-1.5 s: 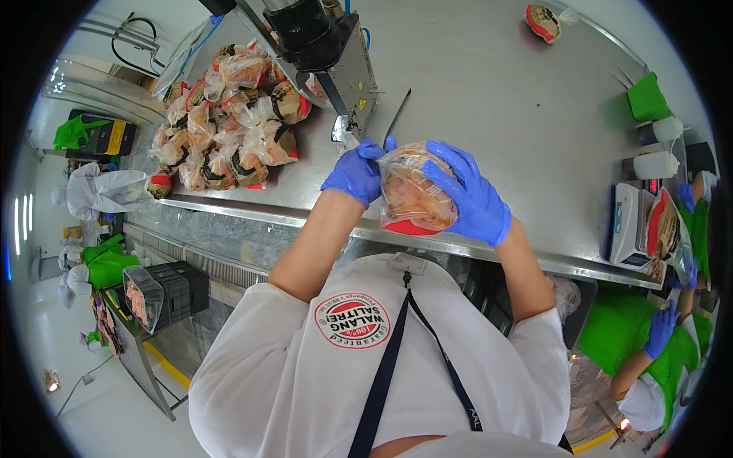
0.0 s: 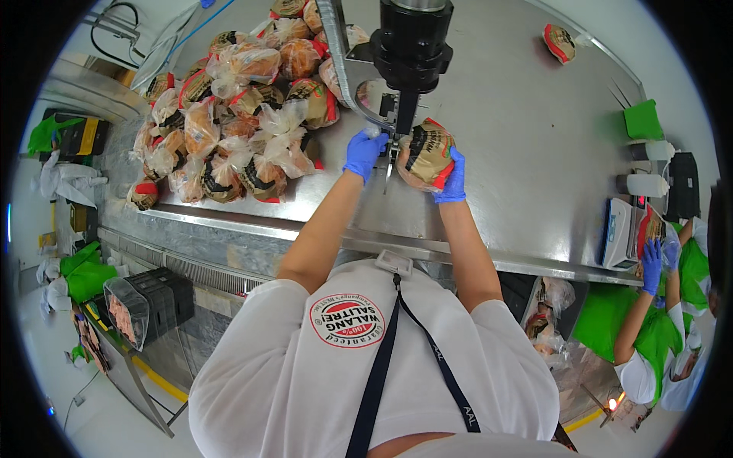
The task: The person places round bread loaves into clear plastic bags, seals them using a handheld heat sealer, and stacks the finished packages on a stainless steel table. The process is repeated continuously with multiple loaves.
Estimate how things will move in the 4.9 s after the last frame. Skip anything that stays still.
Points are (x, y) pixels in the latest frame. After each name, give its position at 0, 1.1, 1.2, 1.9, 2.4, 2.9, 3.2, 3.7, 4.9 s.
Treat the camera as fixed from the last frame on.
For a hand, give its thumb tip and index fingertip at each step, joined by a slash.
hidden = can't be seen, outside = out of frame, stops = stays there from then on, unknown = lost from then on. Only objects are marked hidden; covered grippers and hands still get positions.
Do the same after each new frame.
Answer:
bagged round loaf with red and gold label: (425, 155) (232, 60) (242, 60) hidden hidden hidden hidden hidden hidden
bagged round loaf with red and gold label: hidden (561, 332) (561, 332) (548, 333) (544, 326) (545, 328) (567, 335) (585, 267) (552, 265)
left hand: (387, 135)/(386, 138) (216, 54)/(220, 54) (222, 59)/(226, 59) (631, 132)/(635, 120) (614, 183)/(620, 175) (577, 228)/(591, 233) (567, 220)/(579, 214) (524, 242)/(549, 196) (551, 211)/(551, 216)
right hand: (453, 149)/(434, 140) (527, 264)/(528, 260) (528, 270)/(529, 266) (540, 322)/(531, 337) (545, 326)/(533, 338) (543, 337)/(539, 333) (559, 338)/(560, 338) (569, 253)/(570, 256) (525, 229)/(522, 224)

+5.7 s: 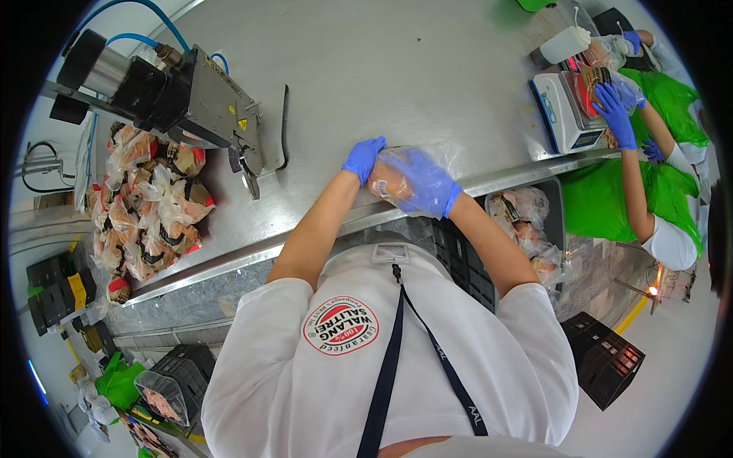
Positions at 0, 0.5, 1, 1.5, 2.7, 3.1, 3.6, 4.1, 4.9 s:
bagged round loaf with red and gold label: (395, 179) (388, 169) (372, 153) (362, 159) (344, 170) (344, 171) (345, 167) (348, 172) (339, 158)
left hand: (382, 140)/(386, 148) (353, 137)/(365, 144) (361, 173)/(358, 187) (334, 184)/(322, 186) (295, 100)/(306, 104) (278, 106)/(284, 106) (318, 139)/(307, 115) (338, 138)/(328, 117) (312, 149)/(315, 141)
right hand: (393, 193)/(386, 161) (394, 182)/(396, 143) (379, 165)/(394, 145) (367, 157)/(376, 142) (359, 149)/(357, 150) (368, 143)/(349, 128) (382, 145)/(377, 129) (337, 162)/(334, 139) (349, 129)/(339, 122)

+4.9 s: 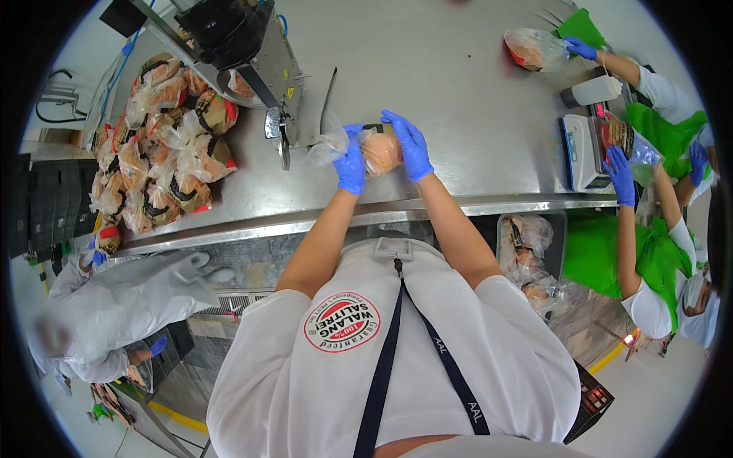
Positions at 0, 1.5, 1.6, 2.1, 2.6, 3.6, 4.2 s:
bagged round loaf with red and gold label: (379, 149) (361, 157) (355, 166) (358, 172) (358, 165) (410, 107) (411, 110)
left hand: (354, 134)/(357, 127) (334, 137)/(355, 135) (345, 149)/(357, 142) (344, 151)/(361, 142) (345, 143)/(364, 139) (352, 86)/(359, 102) (352, 80)/(352, 92)
right hand: (397, 123)/(387, 114) (356, 136)/(357, 130) (351, 149)/(351, 141) (355, 152)/(351, 144) (349, 150)/(348, 134) (410, 137)/(432, 81) (405, 142)/(426, 65)

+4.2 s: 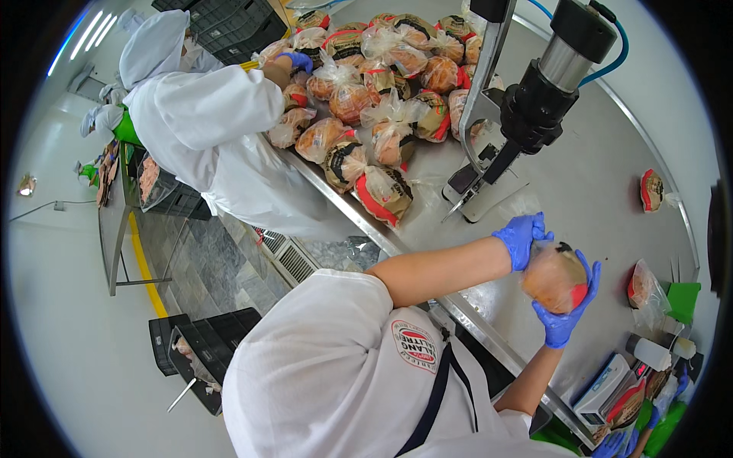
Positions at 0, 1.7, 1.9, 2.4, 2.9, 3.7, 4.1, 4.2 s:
bagged round loaf with red and gold label: (555, 278) (493, 248) (497, 243) (491, 222) (491, 215) (503, 218) stops
left hand: (540, 212)/(535, 222) (494, 205)/(496, 213) (497, 207)/(494, 206) (475, 179)/(476, 180) (471, 183)/(471, 180) (481, 189)/(479, 183) stops
right hand: (538, 299)/(592, 263) (523, 258)/(506, 233) (521, 256)/(509, 232) (508, 229)/(502, 214) (507, 217)/(503, 208) (530, 221)/(517, 207) stops

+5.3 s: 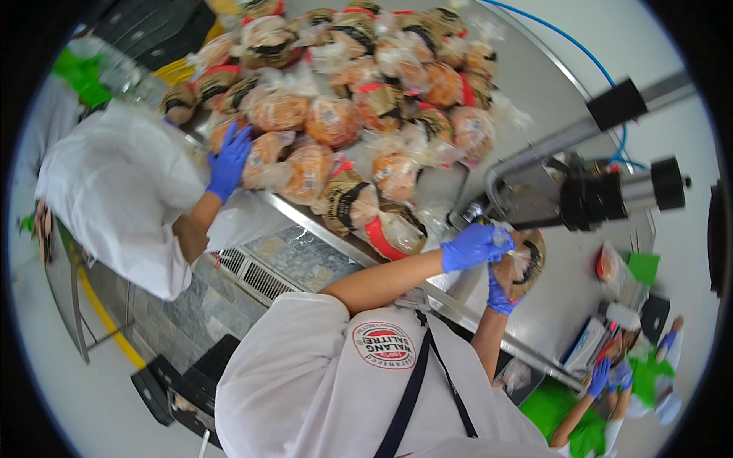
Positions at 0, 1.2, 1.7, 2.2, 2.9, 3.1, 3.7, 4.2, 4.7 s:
bagged round loaf with red and gold label: (395, 177) (397, 175) (409, 164) (436, 193) stops
bagged round orange-brown loaf: (332, 120) (332, 120) (332, 120) (332, 120) (332, 120) (332, 120) (358, 123) (395, 134) (395, 134)
bagged round loaf with red and gold label: (380, 105) (380, 105) (380, 105) (390, 98) (405, 71) (409, 75) (408, 79) (408, 79) hidden
left hand: (509, 253)/(509, 252) (408, 197)/(404, 141) (423, 186)/(415, 140) (412, 105)/(387, 72) (402, 83)/(411, 69) (386, 84)/(394, 75) (351, 113)/(324, 104) (348, 169)/(335, 144) (472, 244)/(461, 211)
right hand: (503, 255)/(520, 245) (499, 303)/(506, 299) (496, 303)/(502, 300) (496, 305)/(502, 301) (480, 309)/(486, 305) (480, 308)/(486, 304) (479, 305)/(486, 301) (481, 304)/(488, 299) (502, 326)/(520, 322)

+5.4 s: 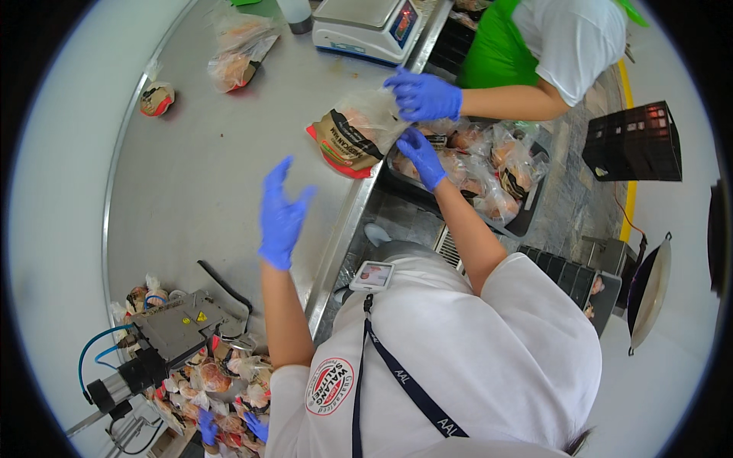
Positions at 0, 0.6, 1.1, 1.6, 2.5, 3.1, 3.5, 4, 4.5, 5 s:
bagged round loaf with red and gold label: (349, 140) (295, 191) (282, 228) (283, 235) (279, 241) (281, 232) (271, 249) (279, 261) (279, 263) (259, 262)
left hand: (310, 192)/(285, 164) (328, 228)/(293, 207) (258, 245)/(256, 236) (254, 233)/(255, 227) (243, 248)/(248, 235) (262, 241)/(260, 235) (252, 255)/(251, 249) (264, 264)/(263, 254) (265, 265)/(265, 255) (245, 275)/(244, 260)
right hand: (397, 145)/(404, 130) (275, 217)/(269, 205) (270, 200)/(274, 198) (269, 187)/(263, 182) (261, 250)/(242, 227) (266, 275)/(249, 268) (252, 240)/(245, 239) (261, 258)/(253, 256) (262, 263)/(254, 260) (239, 276)/(218, 257)

